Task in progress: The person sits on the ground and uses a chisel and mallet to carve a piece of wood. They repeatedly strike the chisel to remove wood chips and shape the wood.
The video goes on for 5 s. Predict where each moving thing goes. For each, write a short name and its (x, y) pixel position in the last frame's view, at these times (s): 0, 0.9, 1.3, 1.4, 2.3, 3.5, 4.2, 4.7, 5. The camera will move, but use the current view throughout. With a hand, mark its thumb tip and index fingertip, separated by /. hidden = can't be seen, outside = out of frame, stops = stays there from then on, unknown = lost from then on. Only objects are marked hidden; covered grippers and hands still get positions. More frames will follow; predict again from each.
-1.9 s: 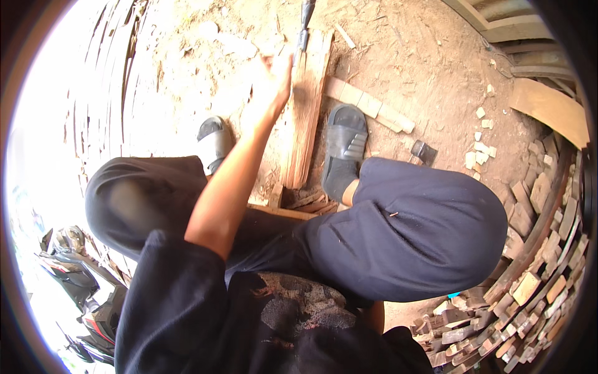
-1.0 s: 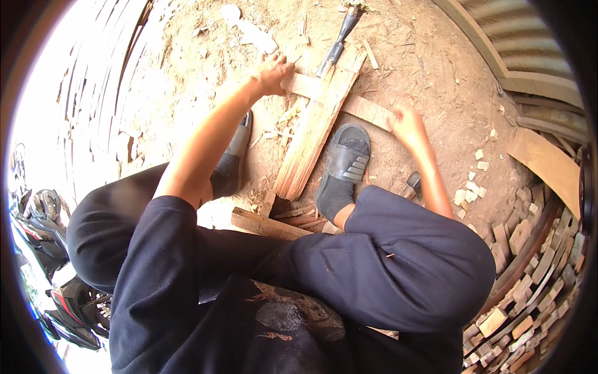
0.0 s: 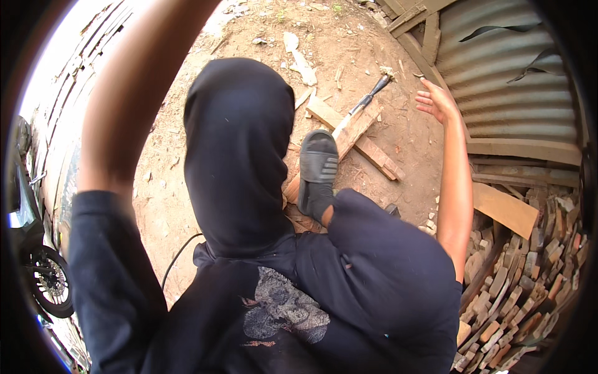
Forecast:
steel chisel with frayed handle: (370, 95) (372, 95) (372, 106) (380, 126) (368, 183) stops
left hand: outside (219, 225)/(214, 216) (169, 206)/(189, 189) (156, 152)/(190, 150) (352, 119)/(348, 117) (358, 101)/(341, 103) (352, 120)/(342, 118) (357, 104)/(345, 102) (359, 111)/(348, 109)
right hand: (421, 78)/(424, 84) (388, 68)/(381, 69) (391, 94)/(379, 98) (393, 114)/(381, 119) (392, 171)/(383, 167) (386, 167)/(374, 164) (376, 164)/(370, 163) stops

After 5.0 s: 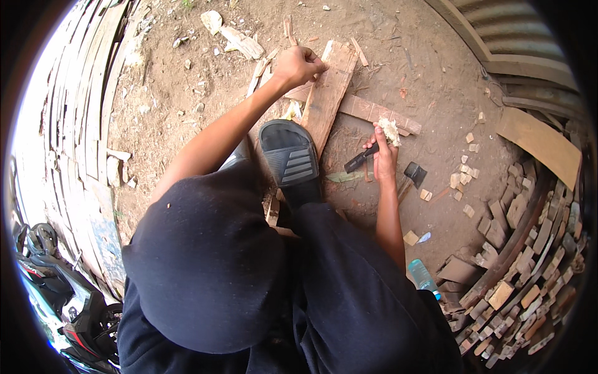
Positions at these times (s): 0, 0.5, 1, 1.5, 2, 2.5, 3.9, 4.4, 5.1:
steel chisel with frayed handle: (370, 151) (370, 151) (376, 147) (376, 103) (366, 99) (370, 103) (367, 93) (368, 97) (338, 85)
hatchet with wooden handle: (407, 184) (407, 184) (407, 184) (407, 184) (407, 184) (407, 184) (412, 162) (423, 168) (404, 160)
left hand: (331, 66)/(317, 68) (326, 77)/(312, 74) (303, 47)/(304, 56) (337, 52)/(348, 29) (371, 111)/(383, 83) (387, 115)/(390, 103) (389, 106)/(389, 99) (387, 106)/(387, 101) (360, 85)/(358, 85)
right hand: (379, 128)/(372, 123) (377, 127)/(371, 124) (400, 120)/(393, 123) (410, 93)/(406, 96) (394, 90)/(382, 80) (394, 133)/(403, 126) (422, 154)/(405, 156) (435, 158)/(419, 160) (410, 152)/(394, 159)

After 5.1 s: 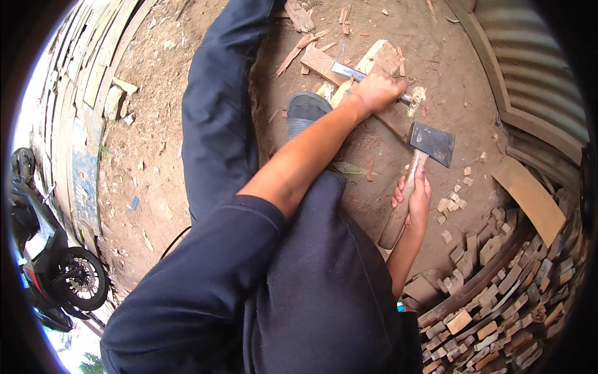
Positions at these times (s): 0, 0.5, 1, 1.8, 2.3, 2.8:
steel chisel with frayed handle: (376, 84) (399, 109) (393, 107) (391, 105) (390, 104) (383, 118)
hatchet with wooden handle: (416, 171) (433, 201) (426, 184) (431, 186) (415, 178) (418, 199)
left hand: (396, 92)/(393, 92) (414, 122)/(418, 113) (408, 125)/(412, 118) (407, 121)/(408, 117) (404, 114)/(404, 112) (404, 132)/(405, 127)
right hand: (424, 166)/(407, 167) (452, 192)/(437, 186) (438, 184)/(421, 179) (441, 184)/(426, 178) (432, 172)/(417, 165) (429, 200)/(412, 193)

